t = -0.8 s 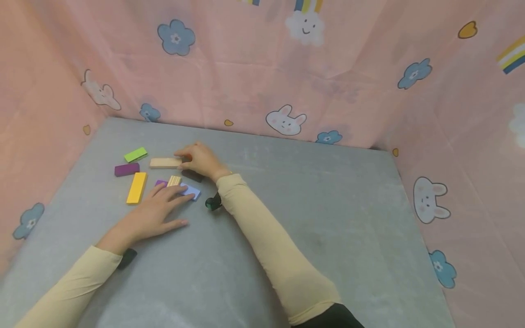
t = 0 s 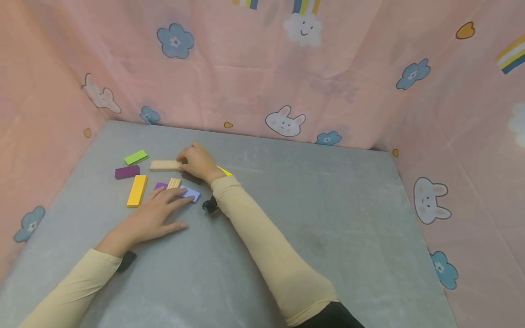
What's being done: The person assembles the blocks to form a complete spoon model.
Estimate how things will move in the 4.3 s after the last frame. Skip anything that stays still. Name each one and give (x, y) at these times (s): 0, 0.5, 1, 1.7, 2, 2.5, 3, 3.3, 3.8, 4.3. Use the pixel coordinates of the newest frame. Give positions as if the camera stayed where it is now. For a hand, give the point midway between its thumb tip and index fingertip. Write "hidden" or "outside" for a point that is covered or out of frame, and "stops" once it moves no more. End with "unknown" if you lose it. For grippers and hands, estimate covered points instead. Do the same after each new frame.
long plain wooden block: (166, 165) (168, 164) (198, 155) (275, 189) (278, 199) (279, 204) (279, 205) (278, 205) (283, 204) (283, 210)
right hand: (186, 163) (188, 162) (219, 157) (292, 195) (294, 206) (291, 212) (289, 205) (288, 205) (292, 204) (293, 211)

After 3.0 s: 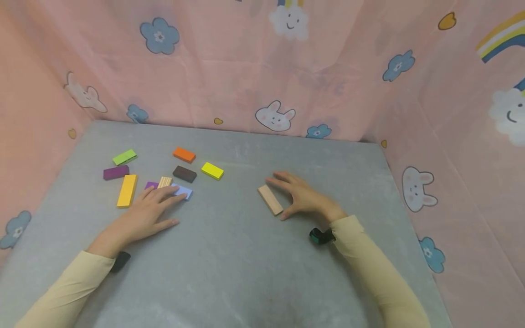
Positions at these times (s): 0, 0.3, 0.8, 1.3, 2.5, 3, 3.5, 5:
light blue block: (183, 192) (183, 192) (183, 192) (183, 192) (183, 192) (183, 192) (181, 192) (256, 178)
right hand: (281, 199) (280, 199) (283, 198) (285, 205) (284, 214) stops

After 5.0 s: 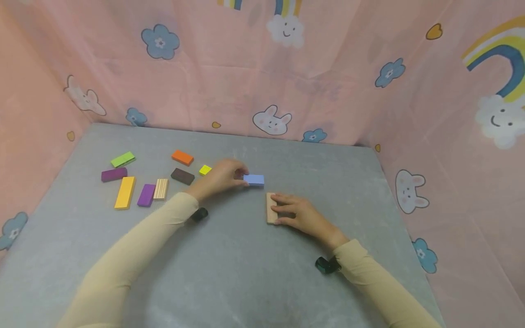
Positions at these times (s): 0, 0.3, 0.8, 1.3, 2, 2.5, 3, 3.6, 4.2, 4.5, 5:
light blue block: (253, 180) (264, 184) (270, 187) stops
left hand: (256, 180) (266, 183) (273, 188) (273, 189) (271, 189) (242, 180) (166, 178) (140, 192) (139, 193) (139, 194) (136, 197)

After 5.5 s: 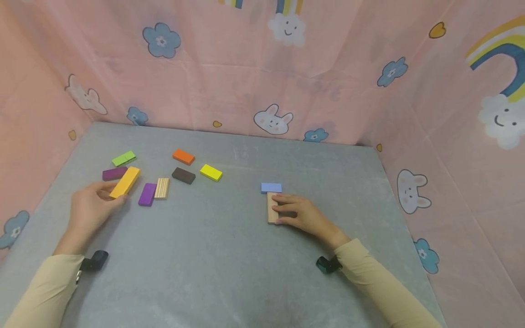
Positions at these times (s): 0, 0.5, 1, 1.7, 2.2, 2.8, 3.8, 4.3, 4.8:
long golden-yellow block: (125, 182) (154, 167) (203, 157) (262, 169) (268, 175) stops
left hand: (132, 191) (158, 174) (205, 162) (262, 170) (270, 176) (270, 179) (269, 180) (266, 177) (224, 169)

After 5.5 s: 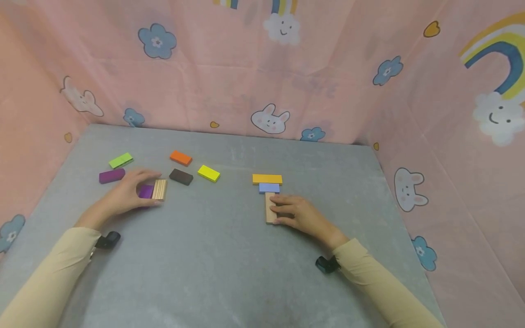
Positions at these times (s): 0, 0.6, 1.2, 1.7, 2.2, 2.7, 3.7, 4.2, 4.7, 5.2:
short striped wooden block: (159, 190) (160, 189) (160, 187) (179, 172) (216, 161) (242, 161) (251, 166) stops
left hand: (170, 190) (168, 190) (170, 189) (188, 173) (224, 162) (249, 163) (258, 167) (258, 168) (256, 166) (227, 153)

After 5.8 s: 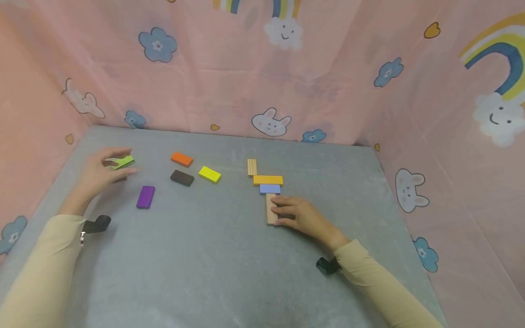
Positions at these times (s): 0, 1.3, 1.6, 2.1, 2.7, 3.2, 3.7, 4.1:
dark plum-purple block: hidden (115, 175) (126, 164) (176, 148) (233, 156) (257, 163) (265, 169) (266, 170)
left hand: (145, 160) (121, 177) (130, 166) (179, 150) (235, 156) (260, 164) (269, 168) (270, 170)

